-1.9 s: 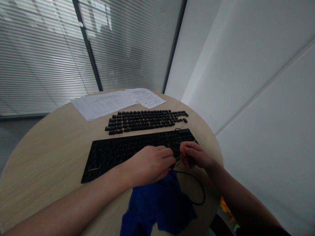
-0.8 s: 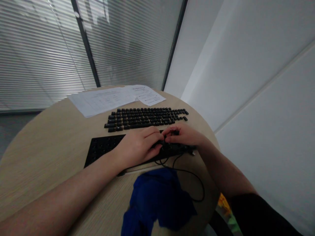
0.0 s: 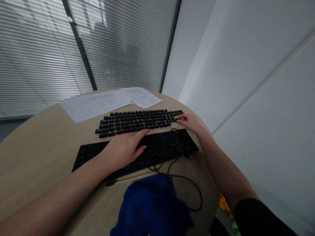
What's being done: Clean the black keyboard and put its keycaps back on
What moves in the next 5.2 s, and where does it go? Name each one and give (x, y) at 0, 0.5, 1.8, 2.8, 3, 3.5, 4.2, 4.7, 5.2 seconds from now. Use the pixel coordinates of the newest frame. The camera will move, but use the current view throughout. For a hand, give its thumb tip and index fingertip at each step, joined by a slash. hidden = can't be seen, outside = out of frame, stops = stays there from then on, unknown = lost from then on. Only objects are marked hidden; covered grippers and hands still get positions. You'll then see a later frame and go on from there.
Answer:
wire keycap puller with black handle: hidden hidden (201, 136) (193, 139) (194, 137) (195, 143) (192, 143) (192, 141) (195, 142)
left hand: (144, 145)/(148, 131) (144, 146)/(149, 132) (145, 148)/(148, 144) (147, 159)/(151, 142) stops
right hand: (177, 121)/(177, 119) (174, 125)/(174, 123) (194, 136)/(193, 135) (187, 140)/(190, 139) (194, 136)/(192, 137) (192, 136)/(193, 142) (189, 136)/(192, 141) (189, 140)/(190, 145) (190, 141)/(191, 147)

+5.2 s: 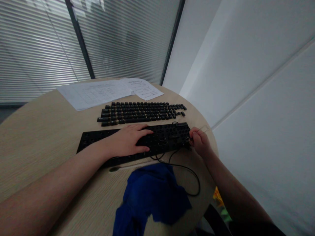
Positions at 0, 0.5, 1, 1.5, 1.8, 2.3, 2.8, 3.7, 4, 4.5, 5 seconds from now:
wire keycap puller with black handle: (195, 134) (198, 135) (181, 127) (170, 129) (169, 130) (173, 130) (173, 135) hidden hidden hidden (205, 110)
black keycap: hidden (187, 139) (169, 138) (159, 139) (159, 143) (157, 137) (160, 137) (176, 115) (176, 116) (176, 116) hidden
left hand: (148, 148)/(152, 133) (147, 148)/(151, 133) (161, 145)/(167, 137) (157, 143)/(159, 139) (157, 145)/(159, 144) (154, 137)/(157, 133) (156, 139)/(160, 136) (145, 134)/(145, 137) (145, 136)/(147, 139) (145, 136)/(147, 140) (144, 134)/(145, 137)
right hand: (190, 133)/(190, 139) (199, 126)/(199, 132) (180, 123)/(181, 128) (170, 123)/(170, 127) (168, 123)/(169, 129) (175, 118)/(165, 131) (159, 138)/(156, 136) (177, 118)/(176, 117) (177, 118)/(176, 117) (177, 118)/(176, 117) (213, 100)/(200, 106)

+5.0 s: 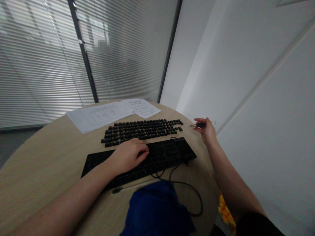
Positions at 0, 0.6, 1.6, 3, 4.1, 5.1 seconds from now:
wire keycap puller with black handle: (201, 125) (201, 141) (195, 146) hidden (170, 152) (181, 153)
black keycap: hidden hidden hidden hidden (163, 164) (161, 153)
left hand: (146, 152)/(147, 155) (151, 162)/(153, 149) (151, 165)/(153, 149) (151, 166)/(153, 150) (159, 165)/(162, 165) (156, 154)/(159, 152)
right hand: (206, 116)/(195, 121) (204, 137)/(198, 139) (193, 143)/(192, 148) unknown

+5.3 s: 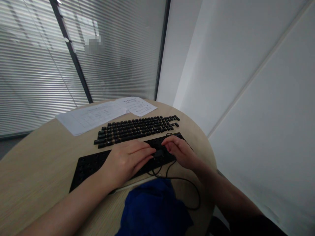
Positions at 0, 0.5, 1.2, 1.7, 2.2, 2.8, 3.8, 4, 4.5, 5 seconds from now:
black keycap: (156, 153) (171, 139) (175, 127) (175, 127) (175, 126) hidden hidden hidden hidden hidden
left hand: (151, 155)/(155, 152) (150, 157)/(156, 144) (143, 163)/(149, 152) (143, 162)/(149, 152) (141, 162)/(149, 152) (141, 164)/(149, 152) (143, 163)/(149, 151) stops
right hand: (168, 144)/(162, 147) (171, 139)/(170, 136) (178, 129)/(177, 128) (177, 129)/(175, 127) unknown

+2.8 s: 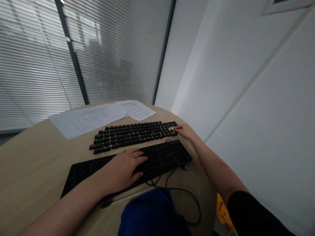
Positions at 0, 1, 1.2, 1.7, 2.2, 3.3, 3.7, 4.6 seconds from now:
right hand: (175, 129)/(174, 130) (204, 144)/(201, 145) (199, 148)/(199, 147) (197, 146)/(196, 151) (192, 145)/(193, 151) (198, 143)/(196, 150) (192, 141)/(193, 147) (194, 145)/(194, 152)

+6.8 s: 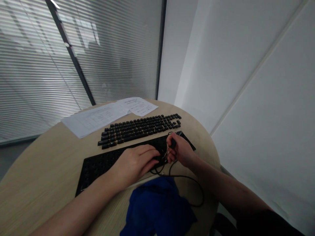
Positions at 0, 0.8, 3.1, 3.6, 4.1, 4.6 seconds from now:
wire keycap puller with black handle: (173, 144) (170, 153) hidden hidden (195, 163) (192, 164)
blue cleaning cloth: (158, 206) (158, 206) (158, 206) (158, 206) (158, 206) (168, 207)
right hand: (170, 132)/(169, 143) (158, 162)/(158, 159) (190, 121)/(190, 124) (191, 121)/(191, 126) (195, 166)/(182, 162) (190, 168)/(182, 165)

